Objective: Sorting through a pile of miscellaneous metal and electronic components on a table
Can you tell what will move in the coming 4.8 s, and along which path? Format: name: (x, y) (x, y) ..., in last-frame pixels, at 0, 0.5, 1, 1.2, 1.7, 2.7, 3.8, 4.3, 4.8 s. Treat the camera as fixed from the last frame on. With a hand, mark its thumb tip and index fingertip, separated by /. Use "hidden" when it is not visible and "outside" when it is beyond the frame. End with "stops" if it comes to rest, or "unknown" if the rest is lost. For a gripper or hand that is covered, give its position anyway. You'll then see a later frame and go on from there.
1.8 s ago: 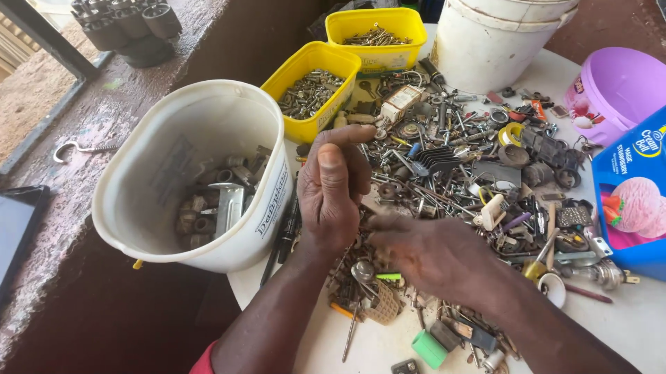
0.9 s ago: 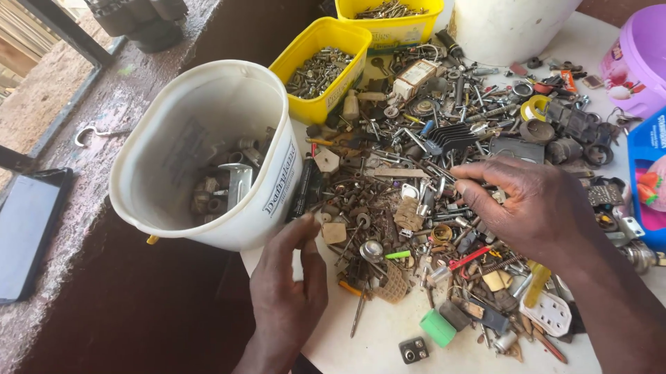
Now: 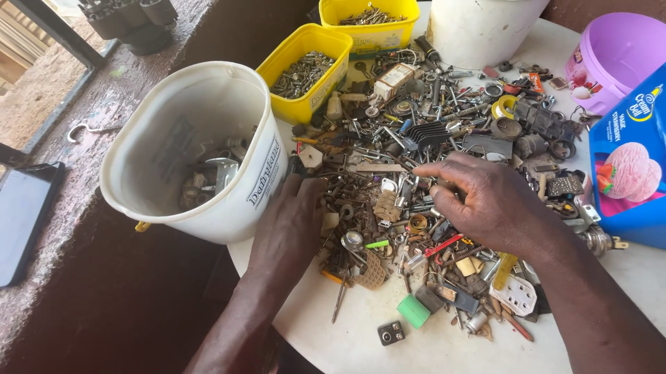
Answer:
left hand: (319, 207)/(321, 195) (340, 216)/(346, 205) (363, 180)/(360, 184) (375, 131)/(376, 127) (375, 97)/(392, 92) (349, 98)/(350, 87) (340, 99)/(345, 87) (344, 98)/(350, 86) (343, 99)/(351, 86)
right hand: (440, 189)/(416, 172) (440, 182)/(418, 177) (455, 179)/(431, 164) (470, 189)/(431, 154) (478, 178)/(448, 129) outside (402, 174)/(396, 166) (464, 138)/(458, 139) (498, 122)/(488, 108)

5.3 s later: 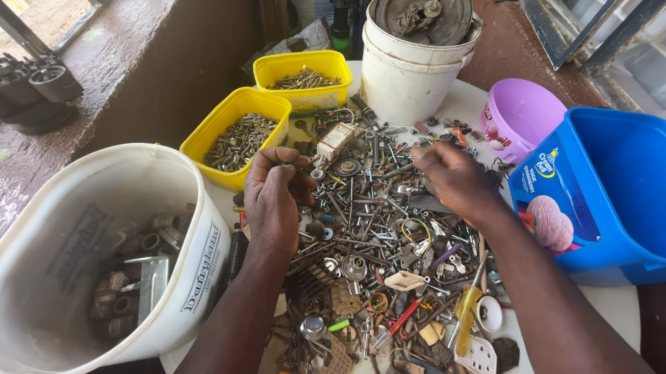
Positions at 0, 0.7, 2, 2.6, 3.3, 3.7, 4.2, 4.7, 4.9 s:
bunch of small brass pieces: (418, 148) (417, 194) hidden hidden hidden hidden hidden hidden hidden
left hand: (288, 169)/(294, 157) (289, 170)/(295, 157) (273, 168)/(275, 150) (278, 170)/(283, 155) (272, 168)/(277, 152) (264, 166)/(263, 146) (260, 168)/(256, 145) stops
right hand: (411, 157)/(411, 168) (415, 196)/(415, 203) (437, 148)/(420, 148) (414, 166)/(400, 170) (361, 170)/(332, 176) (385, 194)/(356, 207) (344, 174)/(317, 189) (376, 194)/(360, 210) (370, 201)/(352, 212)

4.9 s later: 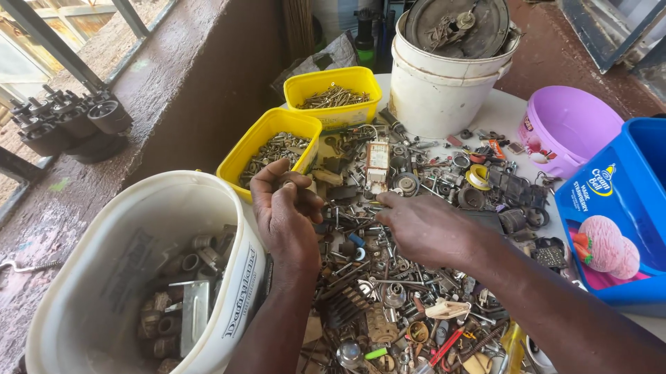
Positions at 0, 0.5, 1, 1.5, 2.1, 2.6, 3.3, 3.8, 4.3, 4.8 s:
left hand: (289, 188)/(285, 166) (292, 190)/(289, 169) (301, 193)/(305, 171) (303, 192)/(306, 169) (307, 190)/(315, 171) (309, 190)/(318, 168) (310, 192)/(318, 169) (311, 193)/(319, 169) (309, 193)/(317, 169) (323, 198)/(333, 180)
right hand: (402, 220)/(383, 231) (368, 235)/(346, 238) (386, 128)/(376, 124) (406, 150)/(401, 143) (387, 133)/(374, 134) (390, 150)/(385, 156) (452, 175)/(446, 182) (451, 166)/(446, 172) (450, 177)/(447, 184) (362, 142)/(365, 141)

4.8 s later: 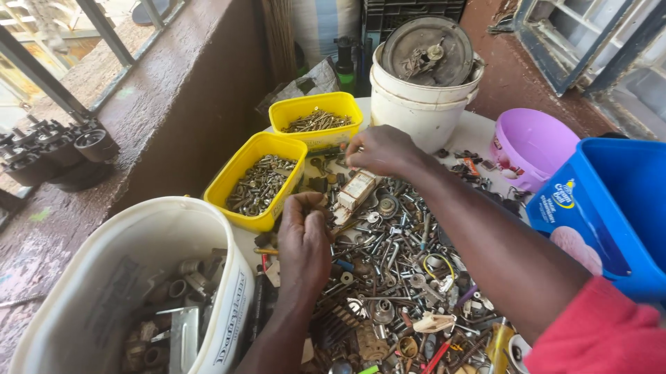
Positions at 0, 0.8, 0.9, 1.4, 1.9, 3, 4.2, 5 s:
bunch of small brass pieces: hidden hidden hidden hidden (467, 151) hidden (442, 167) (518, 163)
left hand: (313, 216)/(322, 199) (319, 219)/(330, 201) (319, 220)/(330, 201) (318, 217)/(331, 200) (324, 220)/(334, 202) (325, 223)/(342, 213) (330, 222)/(346, 212) (333, 222)/(345, 217)
right hand: (348, 161)/(351, 160) (411, 163)/(413, 162) (413, 165)/(411, 163) (410, 165)/(417, 168) (442, 172)/(450, 172) (411, 187)/(408, 186) (429, 182)/(430, 175) (502, 177)/(485, 167)

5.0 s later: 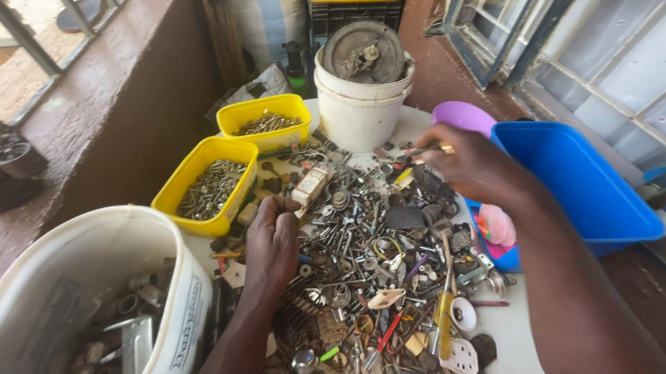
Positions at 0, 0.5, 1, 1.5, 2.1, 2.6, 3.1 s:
flat dark grey plate: (405, 217) (405, 217) (377, 206) (420, 193) hidden hidden hidden
right hand: (434, 161)/(421, 154) (520, 155)/(509, 150) (389, 211)/(367, 193) (423, 212)/(410, 181) (409, 212)/(377, 179) (402, 223)/(373, 191) (412, 210)/(388, 192)

